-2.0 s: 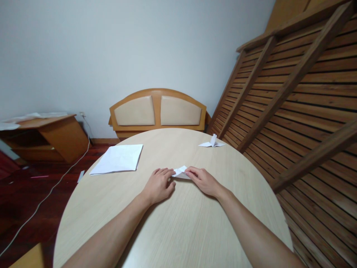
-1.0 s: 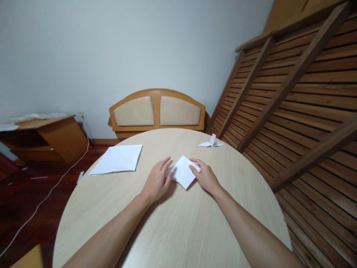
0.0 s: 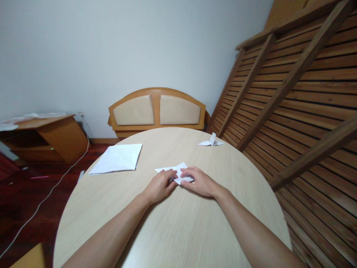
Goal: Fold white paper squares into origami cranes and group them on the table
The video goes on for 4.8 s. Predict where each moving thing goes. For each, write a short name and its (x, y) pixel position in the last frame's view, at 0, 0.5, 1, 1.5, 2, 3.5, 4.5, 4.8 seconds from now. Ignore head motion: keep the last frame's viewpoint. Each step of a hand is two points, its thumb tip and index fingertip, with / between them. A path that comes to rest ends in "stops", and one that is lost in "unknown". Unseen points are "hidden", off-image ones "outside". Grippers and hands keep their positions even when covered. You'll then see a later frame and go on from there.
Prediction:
left hand: (177, 182)/(179, 180) (174, 178)/(175, 177) (172, 177)/(175, 174) (170, 176)/(173, 173) (172, 183)/(182, 183) (181, 194)/(185, 182) (180, 192)/(188, 182) (179, 192)/(184, 172)
right hand: (182, 183)/(179, 177) (184, 176)/(184, 177) (178, 185)/(173, 172) (180, 183)/(181, 169) (186, 175)/(183, 168) (184, 176)/(190, 177) (184, 170)/(188, 176) (184, 173)/(183, 175)

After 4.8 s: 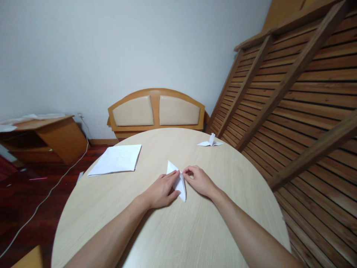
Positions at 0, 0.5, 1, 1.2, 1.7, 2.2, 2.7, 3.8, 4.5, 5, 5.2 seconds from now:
left hand: (179, 193)/(183, 172) (179, 191)/(182, 173) (177, 190)/(182, 175) (177, 191)/(181, 174) (177, 189)/(179, 170) (175, 180)/(174, 166) (174, 177)/(175, 168) (174, 179)/(175, 177) (170, 175)/(171, 174) (173, 171)/(173, 176) (174, 172)/(173, 176)
right hand: (183, 173)/(182, 175) (181, 180)/(177, 176) (181, 193)/(179, 169) (181, 199)/(178, 170) (181, 186)/(176, 171) (180, 185)/(177, 170) (182, 180)/(176, 171) (186, 173)/(182, 176) (184, 176)/(183, 177) (185, 172)/(187, 176) (184, 172)/(188, 178)

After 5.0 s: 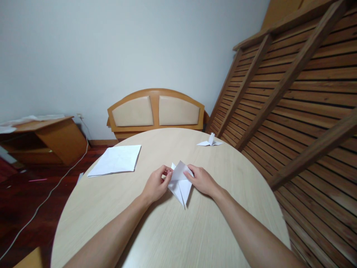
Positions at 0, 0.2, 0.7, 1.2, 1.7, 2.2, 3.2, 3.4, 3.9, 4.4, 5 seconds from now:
partly folded white origami paper: (181, 183) (181, 184) (183, 187) (184, 188) (184, 189) (183, 189) (177, 177) (176, 174) stops
left hand: (173, 171)/(173, 176) (174, 172)/(173, 176) (176, 175)/(175, 176) (177, 177)/(177, 178) (177, 176)/(178, 177) (176, 176)/(179, 175) (172, 170)/(171, 174) (170, 168)/(170, 171) (171, 168)/(170, 172) (171, 172)/(168, 169) (168, 175)/(163, 167)
right hand: (184, 171)/(187, 176) (184, 171)/(188, 178) (181, 171)/(180, 166) (181, 168)/(178, 168) (182, 167)/(179, 167) (181, 167)/(180, 170) (172, 191)/(176, 163) (173, 187)/(174, 181) (175, 181)/(172, 183) (177, 179)/(177, 176) (179, 179)/(181, 158)

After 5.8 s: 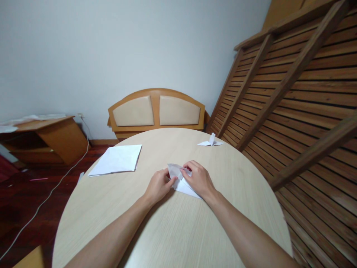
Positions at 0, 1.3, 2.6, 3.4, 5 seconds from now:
partly folded white origami paper: (182, 182) (178, 177) stops
left hand: (176, 177)/(178, 175) (176, 182)/(177, 171) (176, 183)/(173, 170) (176, 183)/(179, 178) unknown
right hand: (183, 170)/(183, 170) (178, 182)/(174, 173) (185, 184)/(180, 169) (188, 177)/(184, 177) (180, 182)/(179, 182)

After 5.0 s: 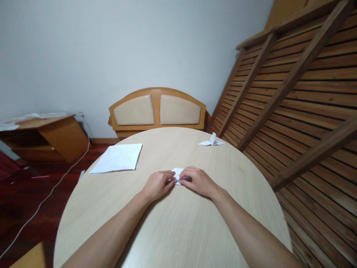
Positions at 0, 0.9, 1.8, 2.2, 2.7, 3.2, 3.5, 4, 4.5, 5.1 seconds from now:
partly folded white origami paper: (177, 175) (177, 172) (181, 178) (186, 180) (180, 178) (178, 174) stops
right hand: (181, 181)/(180, 181) (183, 185)/(177, 178) (184, 168)/(183, 166) (185, 169)/(184, 166) (178, 183)/(177, 169) (182, 182)/(177, 176) (181, 181)/(180, 180) (180, 181)/(178, 179) (181, 176)/(177, 176) (182, 174)/(177, 176)

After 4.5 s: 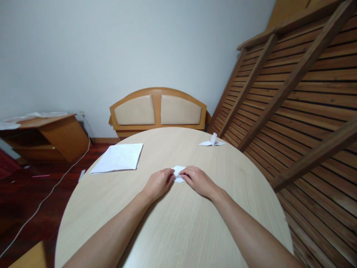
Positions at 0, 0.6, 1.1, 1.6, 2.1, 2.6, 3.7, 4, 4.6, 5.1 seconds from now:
partly folded white origami paper: (178, 173) (178, 174) (181, 173) (181, 174) (179, 172) (179, 172) (186, 180) stops
left hand: (174, 176)/(176, 175) (168, 176)/(175, 174) (171, 180)/(179, 177) (174, 182)/(179, 178) (177, 184)/(180, 174) (178, 183)/(178, 170) (186, 194)/(192, 181) (185, 194)/(188, 180) stops
right hand: (182, 176)/(178, 176) (183, 175)/(178, 176) (191, 174)/(186, 176) (187, 174)/(189, 177) (178, 184)/(176, 170) (181, 180)/(178, 174) (187, 172)/(188, 173) (187, 173)/(186, 173) (189, 175)/(183, 171) (196, 180)/(187, 174)

